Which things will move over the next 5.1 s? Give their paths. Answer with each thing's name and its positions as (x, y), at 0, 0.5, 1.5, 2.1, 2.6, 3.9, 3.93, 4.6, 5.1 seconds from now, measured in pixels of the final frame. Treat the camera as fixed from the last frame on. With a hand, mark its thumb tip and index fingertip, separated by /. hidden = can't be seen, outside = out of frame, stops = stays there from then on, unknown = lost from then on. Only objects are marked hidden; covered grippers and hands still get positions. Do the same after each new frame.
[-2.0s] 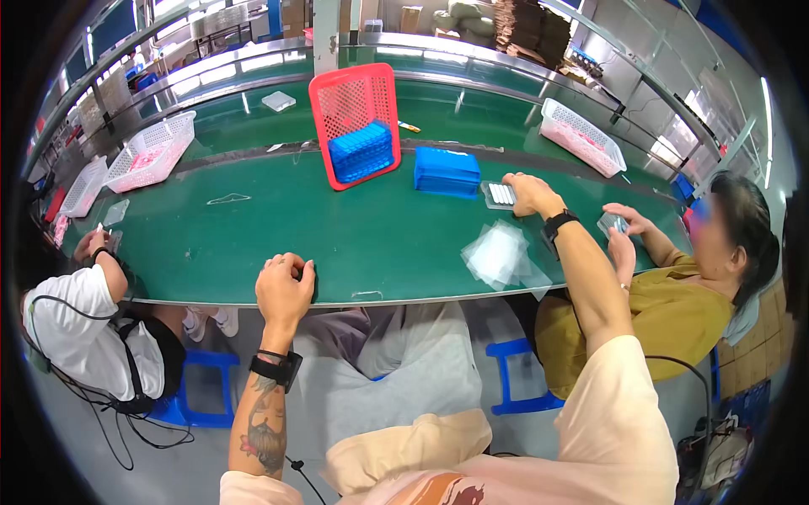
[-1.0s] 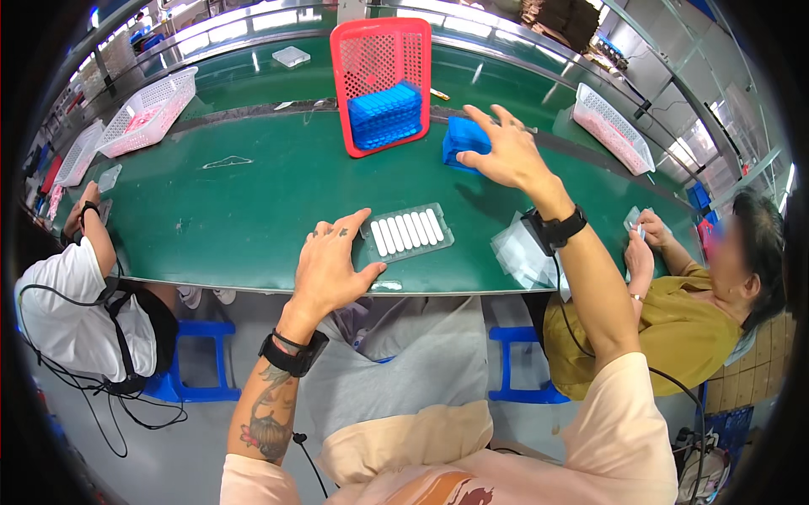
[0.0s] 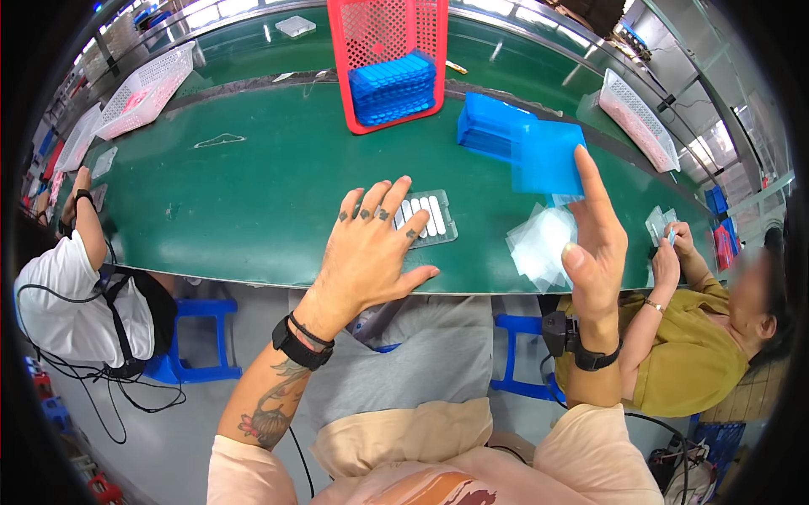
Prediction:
blue adhesive film sheet: (547, 158) (555, 202) (369, 312) (386, 366) (400, 377) (410, 384) (412, 381) (401, 230) (408, 221)
left hand: (427, 269)/(426, 216) (436, 275)/(429, 211) (316, 333)/(317, 330) (367, 346)/(366, 340) (382, 349)/(382, 342) (353, 380)/(355, 376) (355, 374)/(356, 369) (337, 239)/(338, 203) (351, 247)/(353, 221)
right hand: (563, 247)/(573, 156) (585, 292)/(578, 194) (408, 294)/(409, 281) (382, 343)/(373, 297) (392, 330)/(386, 313) (534, 269)/(576, 214) (531, 288)/(561, 225) (442, 219)/(440, 204) (448, 201)/(445, 190)

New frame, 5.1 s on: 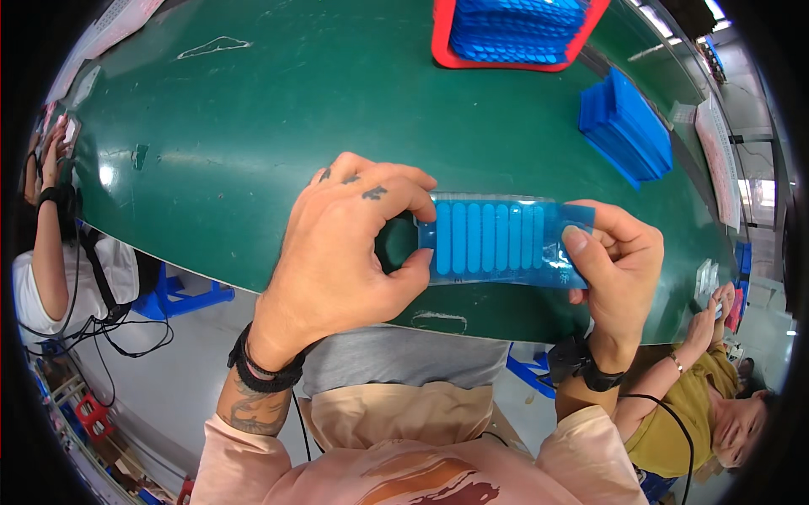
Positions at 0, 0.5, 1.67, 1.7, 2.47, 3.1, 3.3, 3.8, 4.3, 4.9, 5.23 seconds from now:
clear plastic ribbed tray: (488, 236) (488, 236) (488, 236) (488, 236) (488, 236) (561, 296) (656, 266) (672, 278) (687, 385) (687, 385) hidden
blue adhesive film sheet: (501, 242) (490, 237) (480, 238) (474, 241) outside outside outside outside outside outside hidden
left hand: (401, 252)/(413, 218) (406, 254)/(417, 223) (424, 277)/(431, 153) (425, 278)/(430, 154) (432, 275)/(439, 182) (399, 259)/(392, 175) (341, 239)/(334, 165) (301, 215)/(299, 185) outside unknown
right hand: (564, 232)/(560, 206) (587, 235)/(592, 211) (519, 251)/(549, 256) (510, 255)/(541, 261) outside (573, 315)/(586, 239) (654, 285)/(672, 242) (663, 288)/(679, 253) (487, 287)/(487, 267) (507, 244)/(505, 225) (538, 227)/(535, 213)

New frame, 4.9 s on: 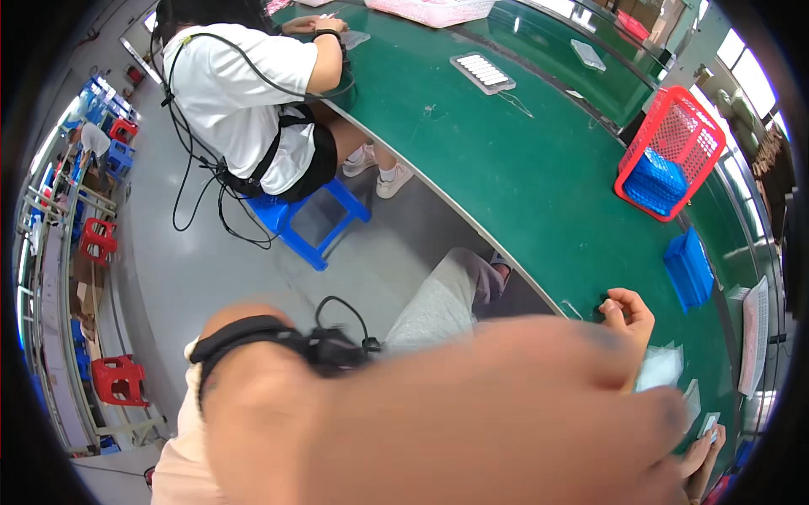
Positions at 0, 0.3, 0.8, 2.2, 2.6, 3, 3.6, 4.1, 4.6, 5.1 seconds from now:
left hand: (432, 500)/(432, 493) (462, 311)/(444, 317) (461, 328)/(449, 326) (467, 326)/(456, 323) stops
right hand: (609, 302)/(610, 293) (625, 303)/(625, 296) (627, 293)/(627, 290) (627, 296)/(627, 294) (625, 298)/(626, 295) stops

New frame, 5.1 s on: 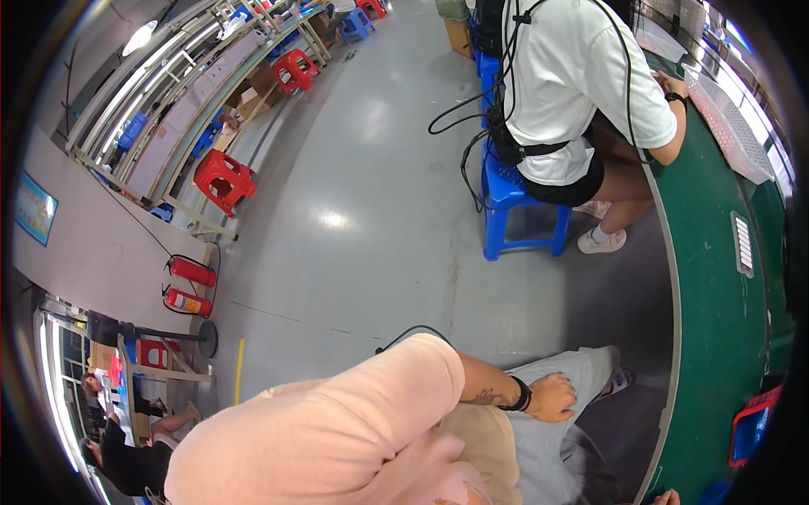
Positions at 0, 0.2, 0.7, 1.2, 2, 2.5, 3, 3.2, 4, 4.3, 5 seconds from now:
left hand: (569, 415)/(564, 406) (568, 415)/(565, 405) (568, 415)/(564, 406) (565, 416)/(560, 406) (555, 405)/(544, 398) (557, 400)/(548, 392) (597, 400)/(597, 396) (645, 434)/(648, 429) (649, 481)/(701, 464) (655, 465)/(710, 441) (634, 485)/(672, 481)
right hand: (667, 493)/(669, 492) (668, 492)/(669, 492) (668, 492)/(668, 492) (660, 495)/(661, 492) (657, 494)/(658, 494) (660, 482)/(664, 481) outside unknown

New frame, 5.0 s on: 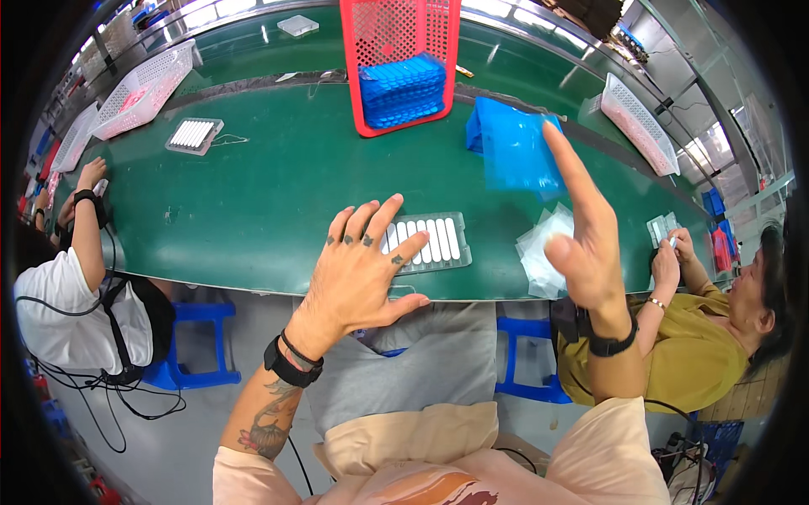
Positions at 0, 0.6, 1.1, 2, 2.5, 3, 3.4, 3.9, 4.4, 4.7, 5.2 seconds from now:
clear plastic ribbed tray: (425, 242) (425, 242) (425, 242) (425, 242) (425, 242) (425, 242) (425, 242) (425, 242) (425, 242) (420, 260) (606, 218)
blue adhesive film sheet: (522, 154) (443, 332) (439, 308) (416, 256) (425, 235) (419, 240) (418, 239) (390, 231) (405, 67) (397, 69) (397, 69)
clear backing sheet: (522, 157) (435, 359) (439, 332) hidden hidden hidden hidden hidden hidden hidden hidden
left hand: (418, 298)/(425, 237) (416, 311)/(419, 302) (374, 307)/(370, 298) (345, 260)/(327, 225) (368, 258)/(370, 233) (368, 260)/(369, 238) (368, 259)/(366, 236) (374, 280)/(362, 195) (386, 274)/(375, 194) (393, 274)/(378, 198) (371, 260)/(364, 210)
right hand: (531, 239)/(549, 130) (594, 308)/(526, 234) (474, 295)/(475, 274) (461, 256)/(460, 242) (459, 220)/(451, 219) (483, 238)/(480, 225) (469, 280)/(454, 238) (423, 259)/(463, 250) (419, 58)/(449, 52) (446, 300)/(430, 232) (613, 240)/(614, 205)

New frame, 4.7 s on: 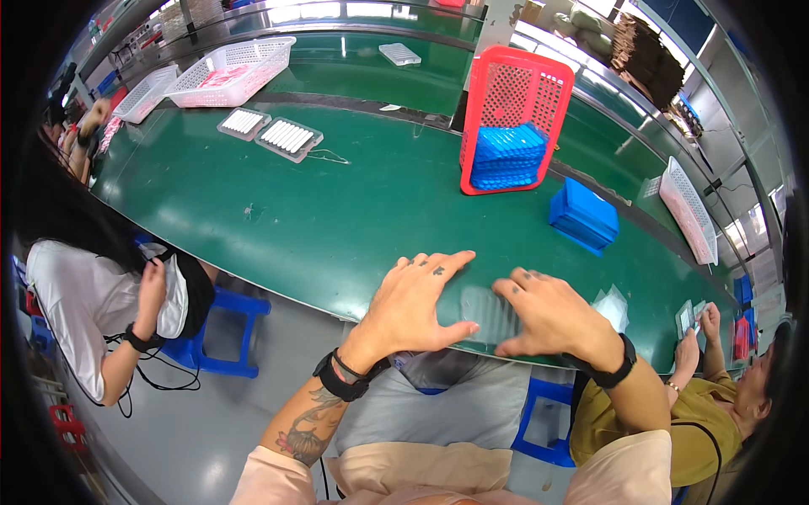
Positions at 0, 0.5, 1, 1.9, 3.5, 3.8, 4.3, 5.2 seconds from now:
clear plastic ribbed tray: (490, 316) (642, 298) (644, 305) (648, 321) (648, 321) hidden hidden hidden
left hand: (464, 324)/(467, 254) (447, 308)/(450, 262) (440, 303)/(441, 264) outside (487, 294)/(470, 294) (493, 284)/(484, 286) (500, 274)/(491, 275) (499, 272)/(491, 273)
right hand: (503, 354)/(501, 292) (645, 318)/(651, 287) (634, 312)/(639, 272) (503, 315)/(493, 309) (518, 294)/(518, 294) (527, 287)/(525, 286) (528, 279)/(529, 277) (527, 281)/(528, 278)

